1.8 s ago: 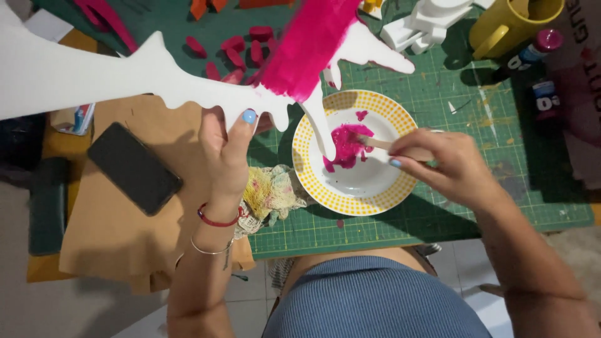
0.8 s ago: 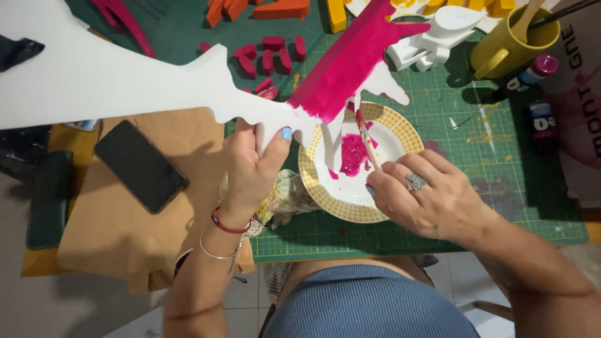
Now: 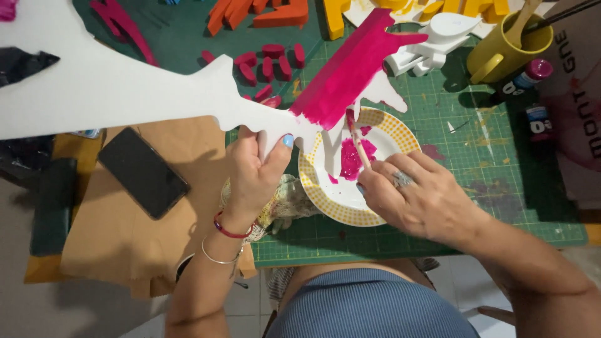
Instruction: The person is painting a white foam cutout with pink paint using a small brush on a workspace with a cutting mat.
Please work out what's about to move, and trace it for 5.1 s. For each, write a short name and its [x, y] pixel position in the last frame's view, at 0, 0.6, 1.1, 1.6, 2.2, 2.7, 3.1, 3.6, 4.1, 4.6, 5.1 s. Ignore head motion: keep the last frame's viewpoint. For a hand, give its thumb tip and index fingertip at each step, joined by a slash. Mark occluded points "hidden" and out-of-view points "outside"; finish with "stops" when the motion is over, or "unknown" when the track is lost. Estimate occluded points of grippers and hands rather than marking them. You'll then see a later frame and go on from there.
white and pink foam cutout: [291, 122] [294, 123] [290, 121] [258, 103] [261, 101] [260, 98] [262, 98] [272, 101] [271, 100] [268, 99] [266, 102]
small wooden-handled paintbrush: [362, 153] [365, 142] [374, 144] [405, 160] [367, 125] [380, 120] [374, 113] [372, 107] [373, 102] [376, 109] [377, 117]
left hand: [276, 142]/[271, 132] [278, 143]/[274, 138] [275, 143]/[272, 134] [248, 115]/[250, 99] [251, 112]/[255, 95] [244, 111]/[260, 102] [249, 112]/[273, 108] [259, 117]/[287, 115] [259, 116]/[282, 114] [257, 117]/[270, 106] [255, 118]/[262, 101]
right hand: [366, 183]/[370, 179] [363, 159]/[368, 158] [371, 165]/[372, 162] [434, 188]/[423, 172] [381, 153]/[369, 147] [405, 147]/[392, 136] [397, 140]/[383, 130] [391, 132]/[376, 121] [398, 125]/[381, 112] [398, 134]/[383, 119] [403, 142]/[388, 130]

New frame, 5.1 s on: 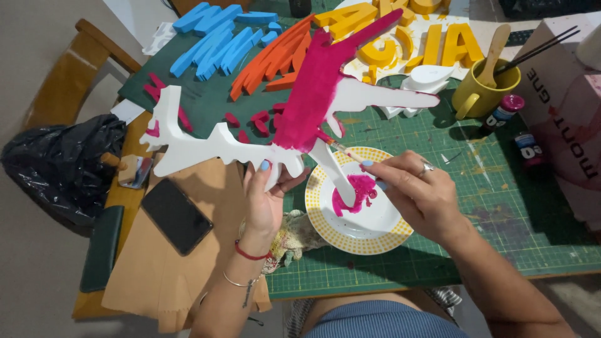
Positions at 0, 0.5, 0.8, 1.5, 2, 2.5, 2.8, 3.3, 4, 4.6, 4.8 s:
white and pink foam cutout: [274, 152] [270, 153] [271, 155] [270, 163] [272, 165] [272, 160] [276, 155] [262, 150] [273, 150] [276, 156] [277, 157]
small wooden-handled paintbrush: [357, 158] [355, 165] [355, 164] [364, 176] [367, 179] [367, 178] [395, 177] [380, 199] [387, 201] [427, 131] [424, 131]
left hand: [265, 165]/[271, 151] [259, 162]/[266, 144] [264, 162]/[267, 148] [273, 170]/[268, 144] [278, 174]/[262, 149] [278, 170]/[269, 144] [278, 166]/[282, 173] [258, 160]/[255, 149] [264, 161]/[263, 153] [273, 166]/[277, 152] [275, 168]/[273, 148]
right hand: [381, 177]/[366, 167] [378, 182]/[364, 182] [377, 182]/[362, 175] [385, 200]/[372, 200] [386, 199]/[373, 194] [390, 199]/[375, 194] [417, 200]/[412, 189] [391, 212]/[377, 201] [395, 208]/[380, 200] [450, 135]/[444, 132] [444, 133]/[447, 131]

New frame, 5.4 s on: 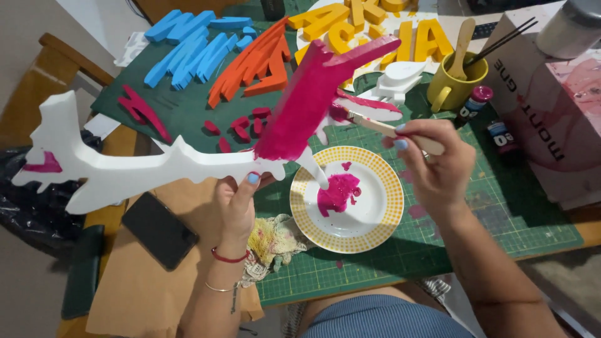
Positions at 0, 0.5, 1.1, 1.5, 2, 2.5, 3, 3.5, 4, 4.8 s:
white and pink foam cutout: [256, 163] [256, 160] [262, 164] [261, 164] [260, 164] [262, 165] [262, 164] [244, 158] [251, 165] [248, 165]
small wooden-handled paintbrush: [387, 130] [405, 127] [374, 136] [371, 140] [361, 144] [367, 150] [364, 146] [438, 121] [412, 127] [397, 133]
left hand: [257, 174]/[255, 154] [257, 171]/[257, 153] [262, 176]/[258, 157] [262, 174]/[257, 155] [258, 177]/[253, 159] [265, 176]/[260, 157] [265, 175]/[260, 158] [245, 170]/[244, 153] [253, 173]/[250, 157] [252, 176]/[244, 154]
right hand: [393, 138]/[394, 132] [422, 145]/[413, 132] [381, 162]/[374, 156] [379, 164]/[371, 158] [370, 169]/[363, 165] [378, 173]/[367, 164] [380, 168]/[367, 162] [462, 129]/[449, 125] [419, 140]/[413, 133] [404, 148]/[397, 144]

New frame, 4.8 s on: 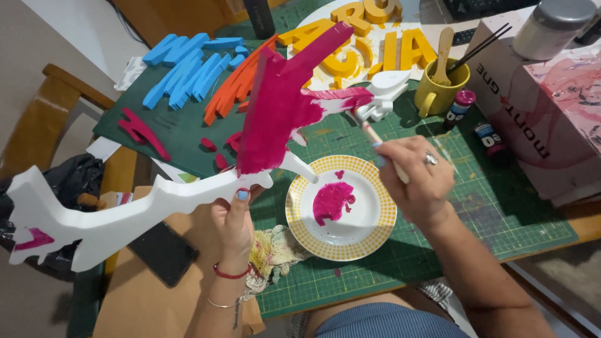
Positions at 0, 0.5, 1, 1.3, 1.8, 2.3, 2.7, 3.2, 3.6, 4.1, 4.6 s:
white and pink foam cutout: [240, 179] [238, 179] [248, 183] [248, 182] [244, 180] [260, 186] [256, 184] [249, 181] [250, 179] [253, 178] [246, 176]
small wooden-handled paintbrush: [377, 141] [387, 137] [378, 140] [355, 165] [410, 124] [360, 158] [365, 156] [363, 162] [351, 167] [338, 164] [332, 175]
left hand: [244, 189]/[237, 168] [241, 189]/[235, 169] [251, 195]/[243, 176] [251, 191]/[245, 174] [250, 190]/[241, 171] [264, 196]/[255, 182] [262, 197]/[252, 181] [251, 192]/[244, 175] [253, 192]/[246, 173] [255, 190]/[252, 172] [247, 186]/[247, 172]
right hand: [385, 155]/[378, 151] [394, 150]/[386, 146] [386, 155]/[379, 150] [366, 184]/[358, 179] [421, 131]/[413, 127] [368, 177]/[362, 172] [371, 180]/[366, 170] [374, 185]/[368, 177] [364, 190]/[356, 186] [349, 185]/[340, 180] [341, 195]/[336, 193]

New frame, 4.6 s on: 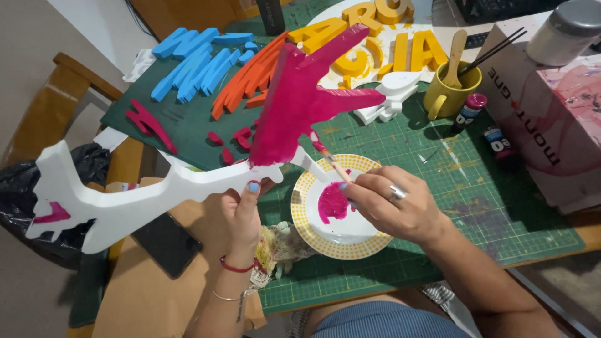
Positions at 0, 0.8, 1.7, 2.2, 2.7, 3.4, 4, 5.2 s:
white and pink foam cutout: [253, 172] [250, 172] [251, 173] [270, 179] [253, 172] [274, 181] [274, 178] [280, 180]
small wooden-handled paintbrush: [342, 173] [365, 155] [417, 133] [385, 154] [406, 142] [366, 165] [351, 171] [354, 171]
left hand: [254, 182]/[254, 167] [251, 181]/[250, 164] [253, 184]/[248, 165] [274, 189]/[268, 169] [256, 183]/[252, 167] [279, 193]/[264, 170] [275, 191]/[263, 168] [282, 192]/[272, 170]
right hand: [351, 193]/[345, 192] [371, 181]/[362, 172] [424, 144]/[415, 137] [389, 170]/[386, 163] [415, 158]/[409, 150] [370, 186]/[366, 177] [356, 194]/[352, 186] [359, 193]/[356, 187]

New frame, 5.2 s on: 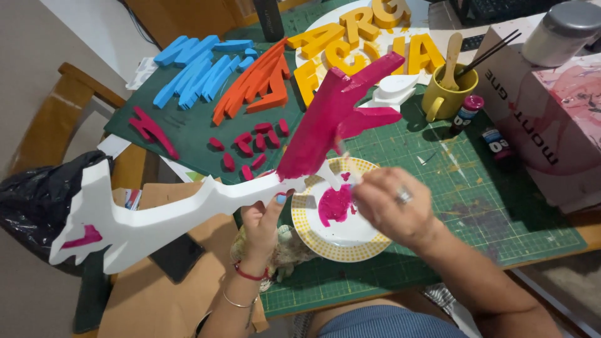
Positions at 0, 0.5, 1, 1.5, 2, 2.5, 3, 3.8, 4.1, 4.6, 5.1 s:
white and pink foam cutout: [279, 183] [278, 181] [278, 182] [243, 175] [230, 168] [251, 169] [257, 164] [262, 169] [263, 170] [266, 170] [270, 173]
small wooden-handled paintbrush: [350, 173] [369, 147] [376, 144] [392, 186] [404, 192] [392, 171] [387, 163] [366, 150] [357, 143] [362, 148] [335, 161]
left hand: [282, 194]/[272, 174] [278, 194]/[268, 172] [277, 193]/[269, 173] [248, 182]/[242, 173] [232, 177]/[224, 172] [251, 179]/[243, 167] [261, 179]/[262, 172] [266, 179]/[266, 168] [267, 181]/[266, 169] [270, 182]/[268, 170] [275, 184]/[271, 170]
right hand: [356, 195]/[353, 188] [371, 170]/[367, 162] [376, 172]/[372, 157] [409, 206]/[401, 197] [423, 192]/[415, 185] [412, 157]/[406, 160] [410, 150]/[402, 153] [382, 158]/[370, 153] [377, 147]/[366, 140] [382, 151]/[369, 148] [349, 176]/[337, 173]

